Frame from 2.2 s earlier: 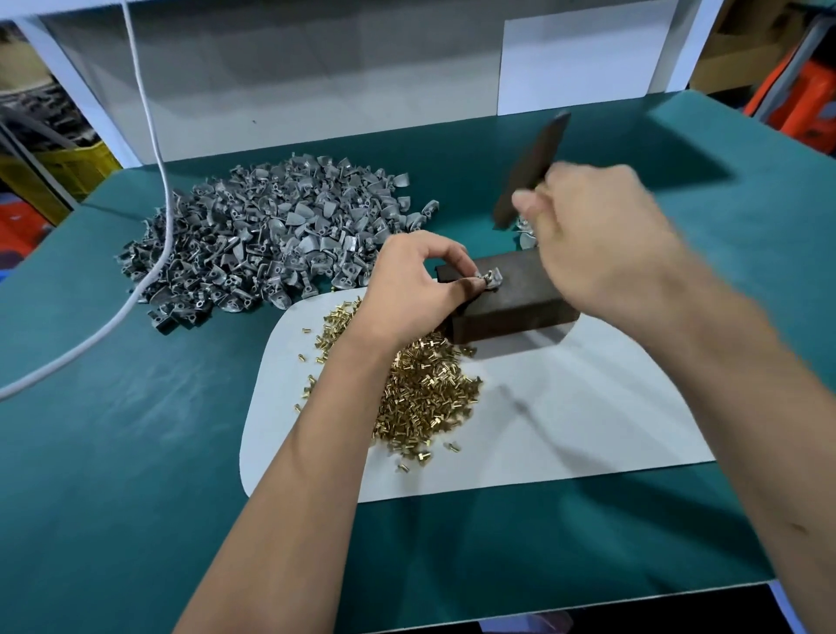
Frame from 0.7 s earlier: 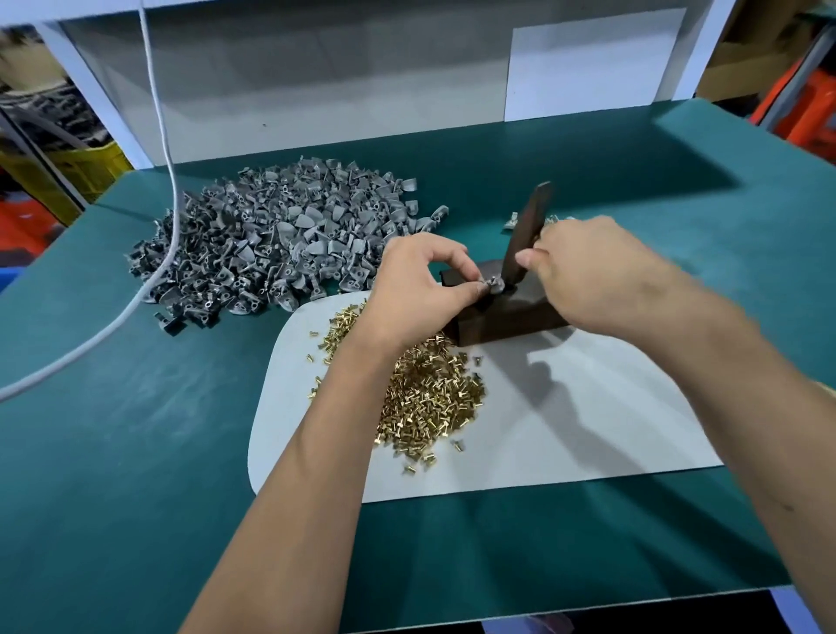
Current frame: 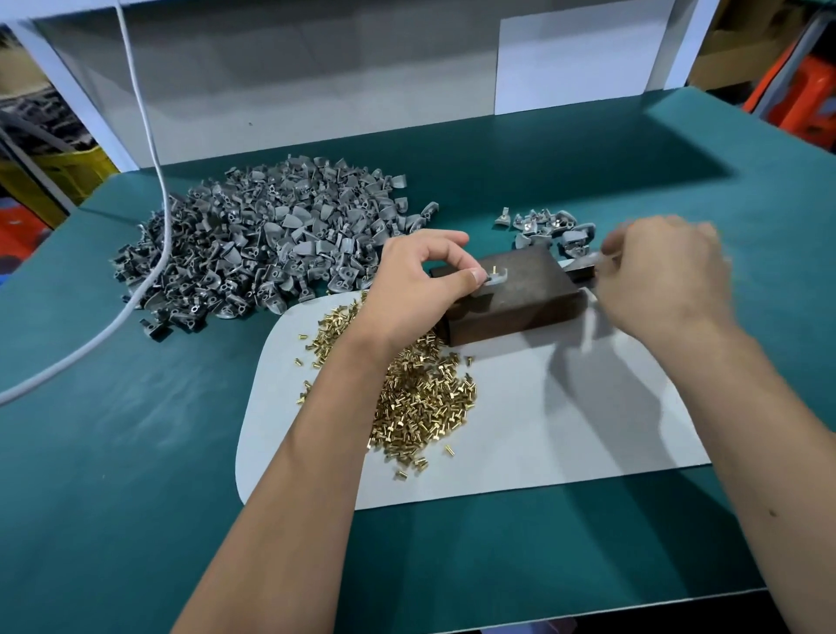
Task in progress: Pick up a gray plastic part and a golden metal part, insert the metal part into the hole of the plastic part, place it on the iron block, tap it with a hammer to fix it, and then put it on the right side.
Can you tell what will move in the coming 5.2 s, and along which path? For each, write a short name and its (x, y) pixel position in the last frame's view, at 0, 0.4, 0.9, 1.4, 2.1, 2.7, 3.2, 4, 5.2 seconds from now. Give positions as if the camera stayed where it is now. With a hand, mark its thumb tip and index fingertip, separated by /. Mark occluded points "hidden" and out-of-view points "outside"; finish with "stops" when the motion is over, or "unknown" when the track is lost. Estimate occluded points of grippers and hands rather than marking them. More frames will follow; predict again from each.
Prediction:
wooden-handled hammer: (588, 267) (656, 330) stops
gray plastic part with brass pin: (494, 277) (476, 254) hidden hidden hidden hidden hidden hidden hidden
gray plastic part: hidden hidden hidden hidden (336, 234) (444, 219) (483, 234) (491, 252) (488, 246)
left hand: (480, 276)/(481, 282) (462, 245)/(461, 267) (362, 279)/(356, 267) (317, 237)/(309, 255) (333, 237)/(331, 229) (435, 238)/(439, 215) (475, 253)/(478, 227) (490, 273)/(486, 245) (470, 240)/(484, 238)
right hand: (606, 259)/(605, 253) (470, 263)/(487, 271) (515, 198)/(532, 214) (370, 377)/(364, 368) (389, 330)/(376, 352) (482, 243)/(478, 230) (503, 230)/(496, 225) (504, 249)/(497, 251) (509, 237)/(504, 237)

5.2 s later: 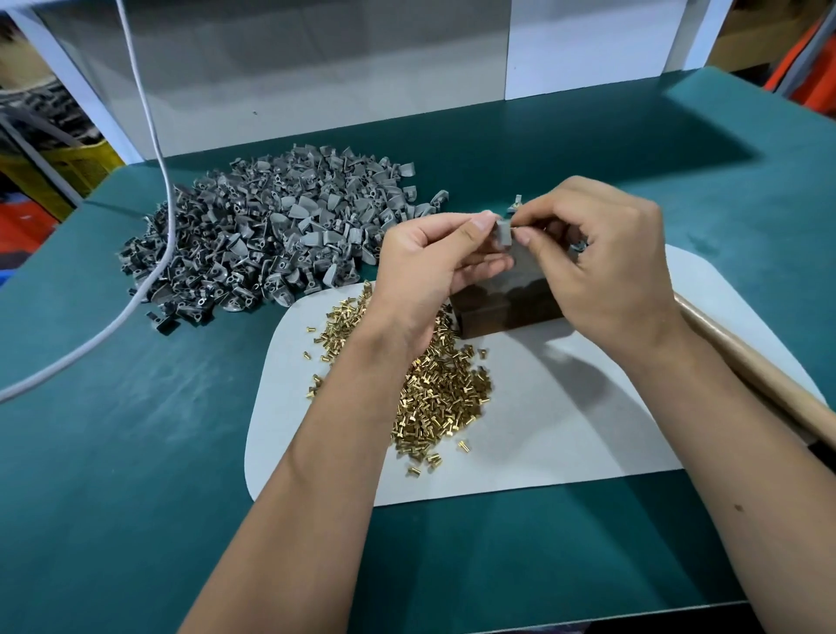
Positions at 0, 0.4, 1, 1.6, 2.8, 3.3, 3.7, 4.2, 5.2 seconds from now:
wooden-handled hammer: (703, 325) (703, 325) (703, 325) (703, 325) (703, 325) (703, 325) (703, 325) (649, 272) (572, 196)
gray plastic part: (503, 234) (513, 221) (511, 235) (504, 230) (498, 233) (501, 235) (503, 239) (512, 269) (512, 269)
brass pin: hidden hidden hidden (517, 230) hidden hidden hidden (511, 265) (511, 265)
left hand: (483, 229)/(498, 226) (512, 247)/(512, 219) (509, 253)/(515, 236) (510, 249)/(503, 228) (490, 250)/(499, 230) (498, 256)/(505, 234) (498, 256)/(510, 234) (503, 270)/(500, 256) (497, 276)/(495, 273)
right hand: (525, 224)/(520, 225) (535, 219)/(526, 223) (528, 233)/(518, 234) (537, 219)/(515, 225) (517, 231)/(511, 233) (517, 234)/(512, 237) (518, 235)/(511, 236) (588, 222)/(595, 218) (558, 209)/(571, 257)

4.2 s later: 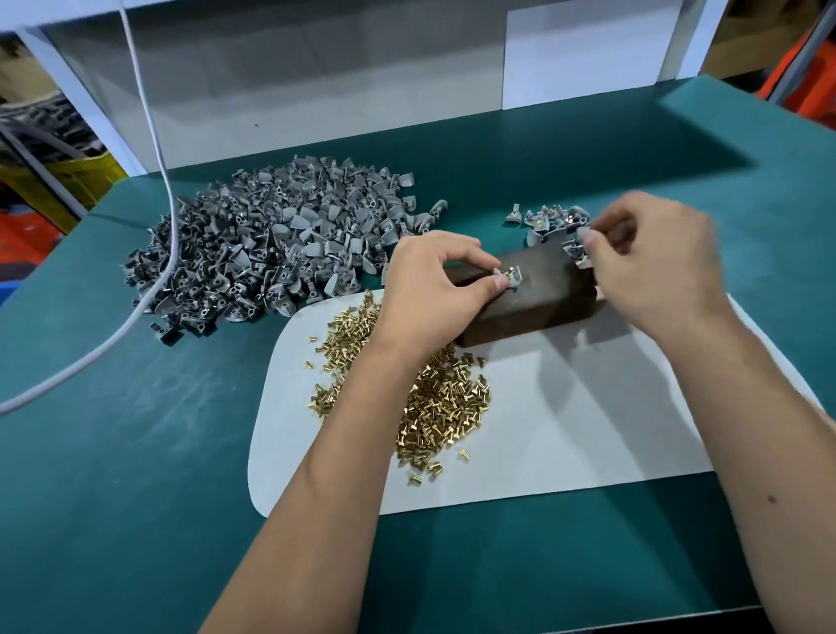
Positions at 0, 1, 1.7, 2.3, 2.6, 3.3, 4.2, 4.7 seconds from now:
wooden-handled hammer: (641, 281) (562, 209) (530, 220) (535, 221) (525, 222) (536, 216) (623, 256) (642, 251)
gray plastic part: (511, 277) (511, 278) (504, 277) (507, 278) (507, 280) (508, 278) (503, 267) (501, 261)
left hand: (501, 279)/(498, 265) (495, 285)/(493, 281) (499, 283)/(493, 278) (497, 284)/(494, 279) (498, 285)/(495, 280) (498, 283)/(491, 280) (492, 272)/(496, 278) (490, 258)/(493, 270)
right hand: (584, 231)/(591, 226) (554, 219)/(568, 266) (525, 235)/(550, 260) (525, 234)/(545, 258) (521, 235)/(539, 258) (534, 221)/(555, 246) (652, 281)/(649, 269) (498, 264)/(495, 249)

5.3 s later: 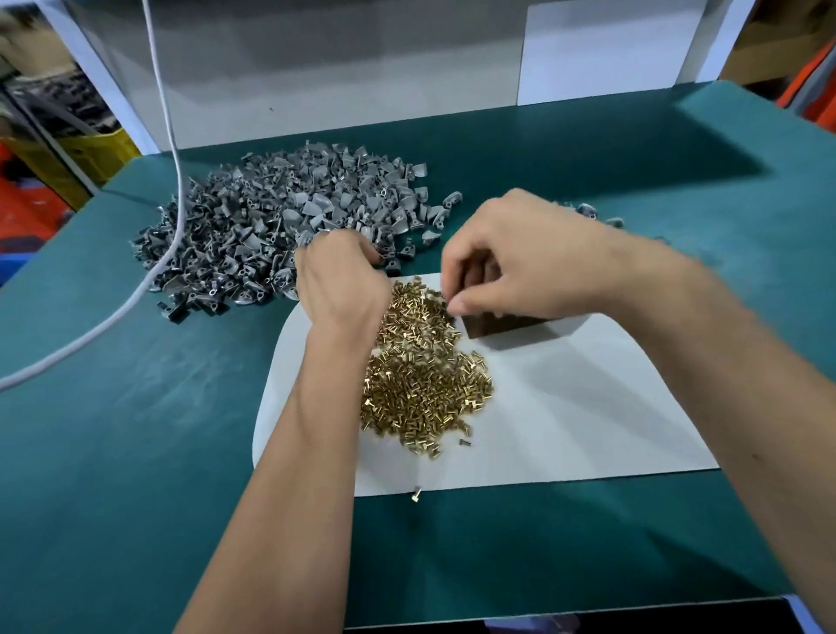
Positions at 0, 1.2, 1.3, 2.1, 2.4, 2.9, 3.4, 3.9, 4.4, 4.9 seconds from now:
gray plastic part: hidden hidden (418, 223) (504, 237) (504, 242) (506, 252) (493, 235) (493, 232) (502, 231) (510, 229)
left hand: (364, 276)/(378, 255) (367, 226)/(368, 214) (413, 222)/(409, 211) (513, 265)/(499, 226) (513, 272)/(500, 231) (513, 281)/(505, 238) (501, 261)/(489, 225) (504, 258)/(490, 222) (501, 231)/(513, 236) (504, 251)/(500, 230)
right hand: (453, 308)/(452, 305) (467, 285)/(476, 283) (489, 257)/(497, 249) (523, 239)/(535, 214) (523, 247)/(529, 226) (518, 259)/(539, 222) (539, 216)/(552, 203) (567, 211)/(561, 189) (520, 230)/(520, 231) (530, 222)/(520, 221)

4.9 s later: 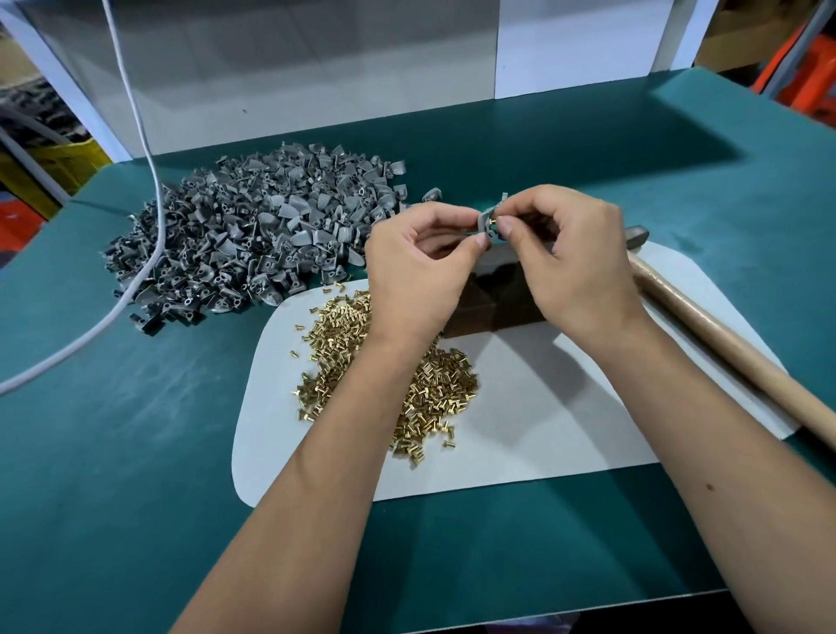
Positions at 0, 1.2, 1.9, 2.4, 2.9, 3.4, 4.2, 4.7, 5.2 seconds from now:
wooden-handled hammer: (643, 271) (643, 271) (643, 271) (643, 271) (643, 271) (606, 249) (576, 169) (530, 191) (526, 209)
gray plastic part: (487, 224) (474, 229) (479, 217) (486, 232) (488, 239) (504, 266) stops
brass pin: (492, 225) (482, 231) (487, 225) (492, 238) (497, 249) (501, 261) stops
left hand: (482, 246)/(477, 225) (469, 241)/(469, 237) (481, 245)/(479, 215) (487, 254)/(489, 230) (484, 259)/(485, 237) (489, 270)/(492, 265) (488, 271)/(486, 269) stops
right hand: (507, 216)/(497, 215) (504, 225)/(493, 222) (504, 219)/(499, 220) (503, 231)/(495, 232) (505, 240)/(498, 239) (610, 274)/(632, 274) (565, 191)/(592, 230) (523, 209)/(549, 249) (521, 213)/(558, 244)

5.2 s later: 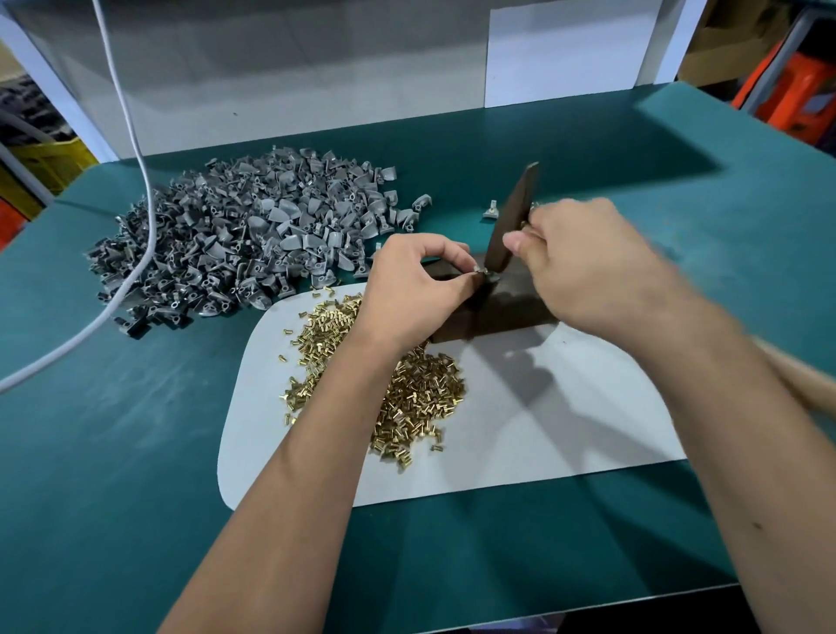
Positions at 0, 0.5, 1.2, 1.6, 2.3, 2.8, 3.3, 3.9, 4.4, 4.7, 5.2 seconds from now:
wooden-handled hammer: (512, 218) (526, 195) (536, 146) (557, 124) (566, 172) (592, 259) stops
gray plastic part: (487, 275) (491, 272) (491, 274) (490, 273) (490, 272) (485, 262) (485, 229) hidden hidden hidden hidden
left hand: (477, 279)/(473, 276) (479, 281)/(478, 276) (478, 283)/(477, 275) (478, 284)/(476, 276) (476, 279)/(477, 276) (471, 265)/(472, 271) (434, 230)/(441, 252) (318, 284)/(335, 259) (268, 282)/(290, 274) (318, 267)/(325, 260) (317, 278)/(332, 264)
right hand: (508, 221)/(544, 252) (526, 204)/(563, 237) (526, 169)/(544, 207) (524, 164)/(534, 199) (556, 198)/(595, 232) (618, 283)/(619, 280) (475, 239)/(485, 229) (399, 268)/(394, 266) (381, 267)/(409, 246) (375, 278)/(388, 256) (383, 264)/(386, 258)

